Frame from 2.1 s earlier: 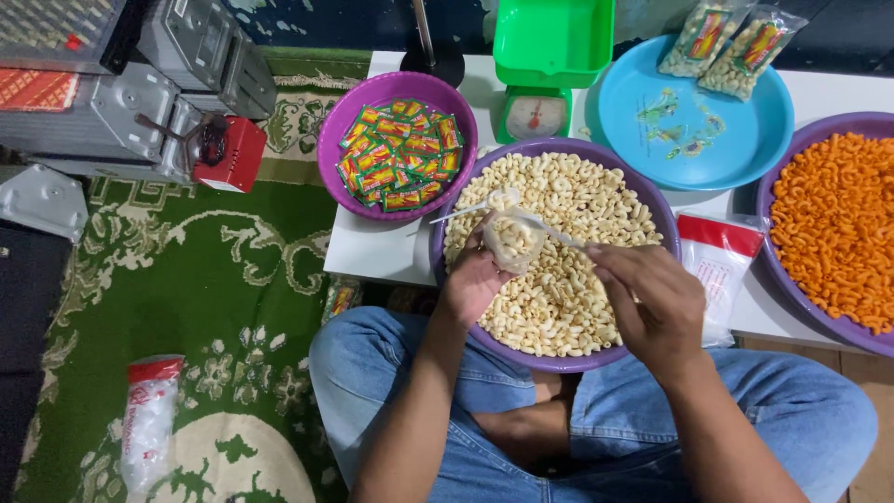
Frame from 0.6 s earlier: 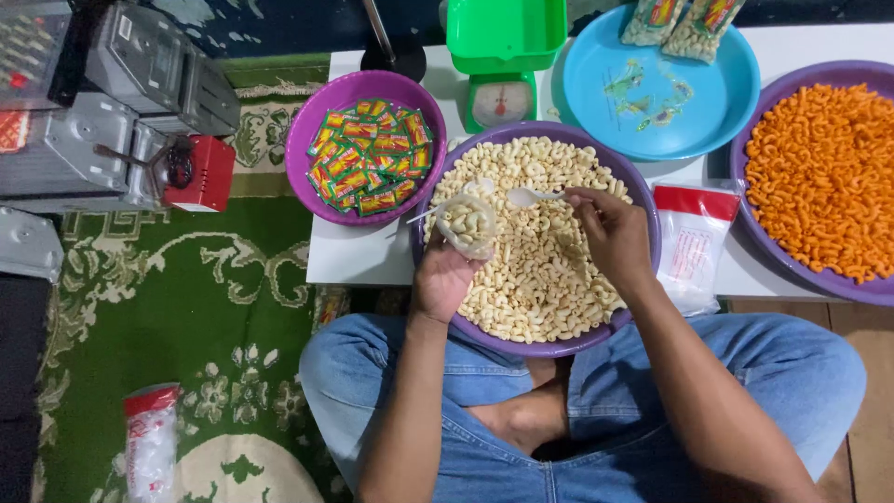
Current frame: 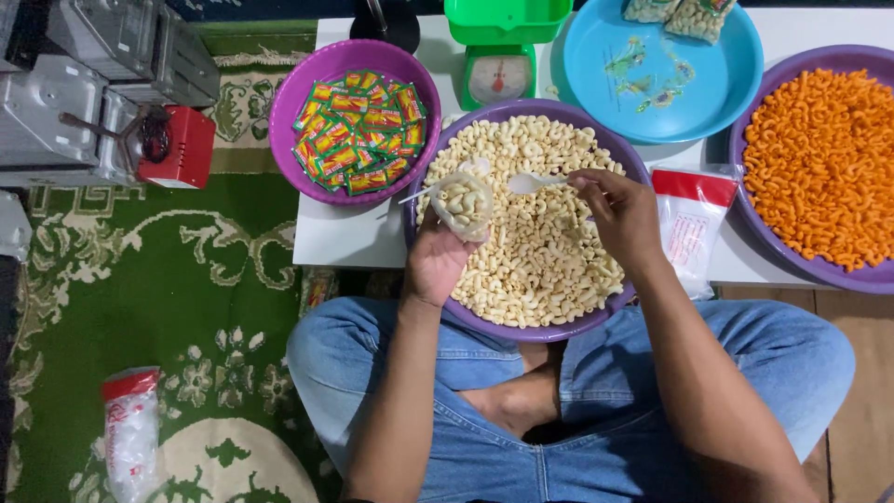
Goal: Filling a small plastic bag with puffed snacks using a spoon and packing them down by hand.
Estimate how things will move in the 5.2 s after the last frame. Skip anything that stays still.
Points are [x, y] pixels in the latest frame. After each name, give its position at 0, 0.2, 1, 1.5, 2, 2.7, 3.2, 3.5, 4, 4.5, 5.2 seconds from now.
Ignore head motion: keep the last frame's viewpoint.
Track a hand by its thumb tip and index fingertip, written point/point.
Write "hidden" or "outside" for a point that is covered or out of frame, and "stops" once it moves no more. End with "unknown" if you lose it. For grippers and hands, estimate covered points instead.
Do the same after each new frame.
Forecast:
small clear bag of puffed snacks: [462, 207] [462, 208] [456, 203] [458, 205] [456, 203] [457, 203] [456, 202] [461, 207] [462, 213] [477, 215] [488, 212]
white plastic spoon: [546, 182] [539, 184] [515, 194] [568, 153] [574, 187] [571, 187] [569, 184] [569, 185] [573, 185] [569, 182] [559, 191]
left hand: [439, 231]/[438, 195] [438, 231]/[436, 195] [433, 226]/[434, 191] [430, 232]/[436, 196] [432, 233]/[436, 192] [438, 233]/[434, 193] [435, 227]/[433, 194] [444, 234]/[437, 196] [434, 239]/[437, 201] [444, 233]/[447, 186] [472, 233]/[461, 186]
right hand: [577, 179]/[570, 171] [565, 195]/[556, 186] [531, 215]/[518, 208] [587, 179]/[579, 161] [592, 208]/[582, 196] [603, 177]/[595, 175] [613, 169]/[604, 169] [603, 172]/[598, 172] [615, 172]/[608, 173] [621, 168]/[618, 183] [622, 183]/[609, 175]

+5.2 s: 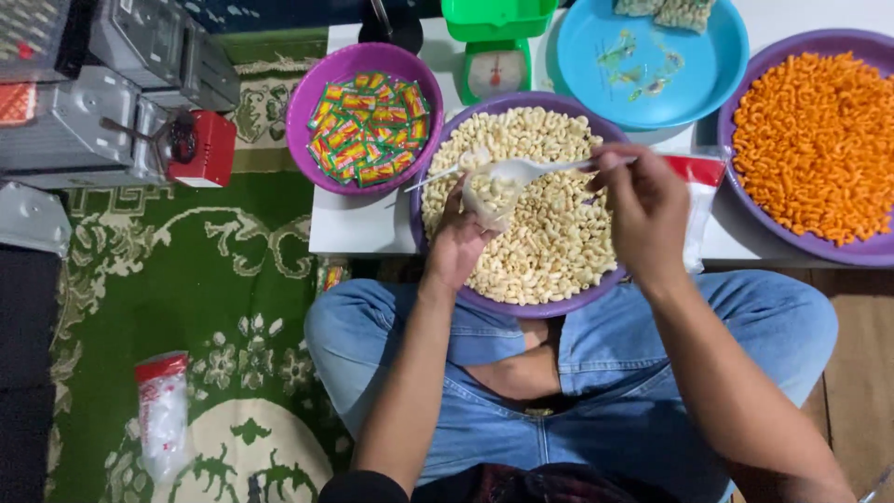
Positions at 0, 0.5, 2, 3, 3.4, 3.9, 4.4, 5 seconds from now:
small clear bag of puffed snacks: [490, 197] [497, 199] [501, 214] [486, 207] [485, 208] [486, 207] [498, 212] [504, 218]
white plastic spoon: [550, 168] [574, 174] [591, 189] [595, 204] [583, 207] [590, 204] [595, 201] [553, 204]
left hand: [475, 216]/[465, 174] [480, 221]/[477, 189] [484, 236]/[480, 202] [470, 231]/[464, 194] [468, 229]/[464, 193] [468, 230]/[463, 193] [481, 238]/[480, 202] [492, 245]/[484, 197]
right hand: [606, 157]/[595, 151] [640, 179]/[632, 167] [645, 189]/[631, 189] [624, 198]/[614, 196] [616, 193]/[605, 194] [634, 193]/[618, 196] [651, 188]/[634, 192] [601, 221]/[589, 204]

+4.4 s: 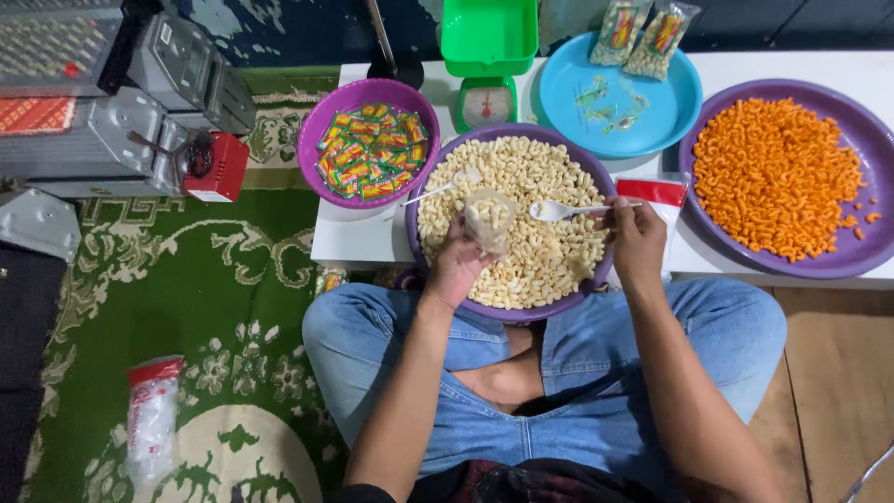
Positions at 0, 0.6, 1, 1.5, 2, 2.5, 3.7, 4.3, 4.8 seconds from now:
white plastic spoon: [574, 210] [530, 199] [521, 223] [580, 188] [565, 204] [547, 202] [570, 190] [503, 216] [506, 213]
left hand: [474, 243]/[473, 212] [483, 247]/[477, 206] [482, 249]/[477, 208] [477, 249]/[471, 209] [466, 243]/[456, 204] [464, 242]/[454, 203] [472, 243]/[462, 206] [472, 247]/[464, 209] [473, 249]/[468, 212]
right hand: [621, 198]/[607, 202] [574, 211]/[564, 197] [546, 237]/[537, 227] [625, 188]/[615, 179] [591, 202]/[584, 196] [566, 206]/[557, 197] [621, 183]/[610, 185] [534, 234]/[526, 227] [546, 238]/[534, 226]

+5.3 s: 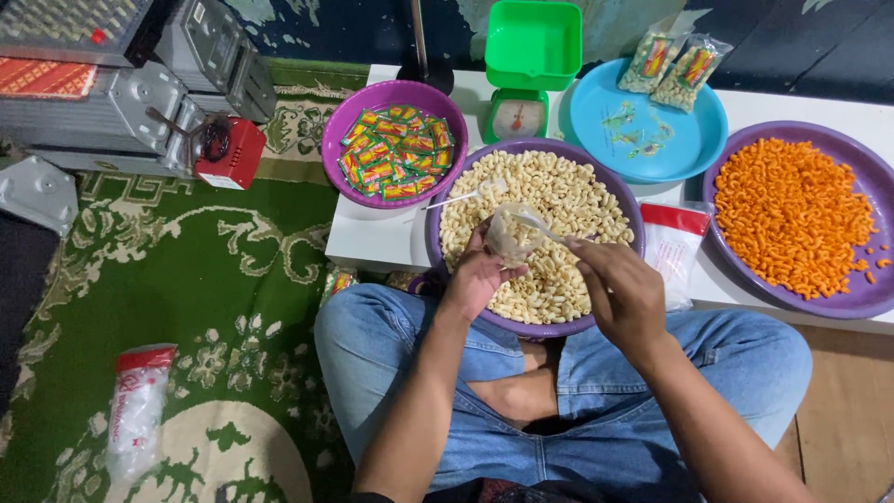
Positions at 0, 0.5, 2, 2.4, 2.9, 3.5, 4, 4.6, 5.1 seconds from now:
small clear bag of puffed snacks: [513, 235] [513, 235] [513, 224] [521, 231] [522, 233] [536, 234] [543, 235] stops
white plastic spoon: [549, 235] [556, 242] [613, 225] [560, 256] stops
left hand: [495, 259]/[494, 222] [494, 258]/[494, 220] [493, 238]/[489, 211] [499, 247]/[489, 214] [505, 249]/[496, 215] [509, 249]/[509, 225] [522, 228]/[519, 229] [538, 216]/[523, 217] [539, 223]/[533, 212]
right hand: [576, 260]/[568, 250] [592, 266]/[582, 256] [655, 225]/[641, 226] [601, 239]/[619, 227] [547, 223]/[550, 218] [567, 217]/[560, 213] [565, 215]/[562, 209] [555, 239]/[559, 238] [561, 217]/[567, 216]

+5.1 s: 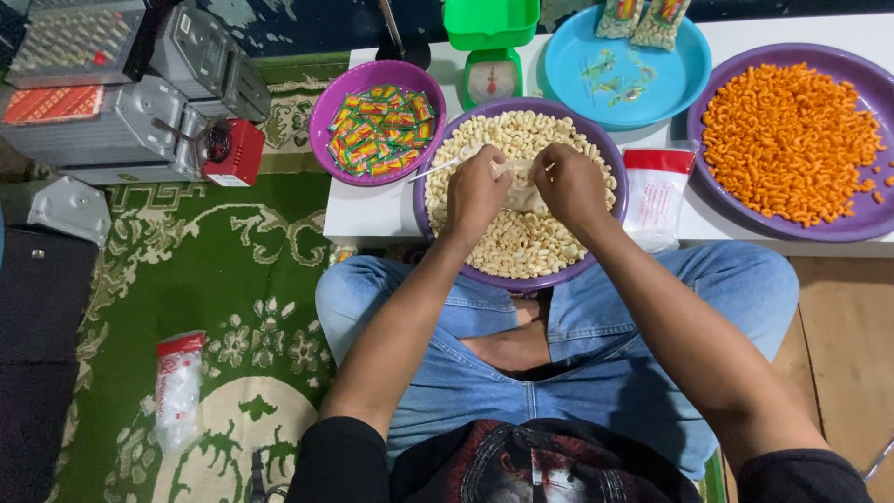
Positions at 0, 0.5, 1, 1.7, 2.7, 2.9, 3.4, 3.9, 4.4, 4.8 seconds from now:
small clear bag of puffed snacks: [521, 186] [519, 186] [516, 181] [514, 183] [495, 164] [492, 173] [496, 171] [500, 176] [482, 162] [477, 160]
left hand: [508, 174]/[502, 164] [498, 171]/[500, 177] [480, 170]/[493, 144] [521, 212]/[510, 180] [488, 189]/[465, 179] [470, 179]/[484, 173] [487, 189]/[482, 172] [493, 192]/[486, 171] [466, 186]/[460, 168] [460, 184]/[456, 163]
right hand: [534, 167]/[540, 166] [539, 170]/[545, 168] [541, 155]/[540, 154] [519, 158]/[527, 151] [513, 155]/[512, 154] [510, 154]/[506, 149] [509, 145]/[515, 135] [499, 146]/[516, 151] [560, 198]/[563, 194] [562, 213]/[569, 207]

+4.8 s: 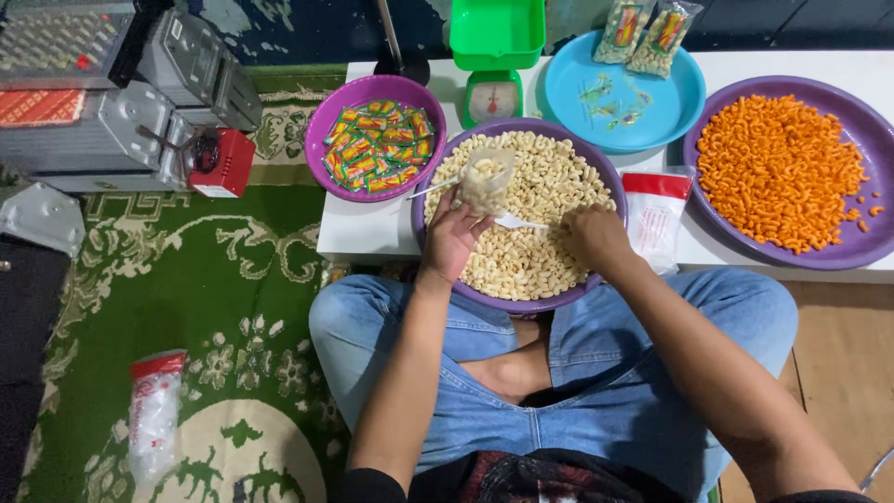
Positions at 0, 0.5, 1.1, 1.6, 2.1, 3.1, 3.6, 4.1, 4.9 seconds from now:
small clear bag of puffed snacks: [483, 182] [475, 190] [471, 192] [471, 191] [473, 191] [470, 192] [486, 194] [487, 203] [470, 195]
white plastic spoon: [531, 225] [531, 203] [559, 184] [541, 199] [540, 205] [534, 205] [568, 154] [507, 172] [565, 183]
right hand: [564, 235]/[570, 229] [556, 199]/[558, 191] [592, 179]/[586, 171] [560, 193]/[553, 189] [573, 193]/[565, 195] [568, 194]/[560, 196] [619, 139]/[609, 141] [540, 169]/[534, 164] [601, 171]/[594, 173]

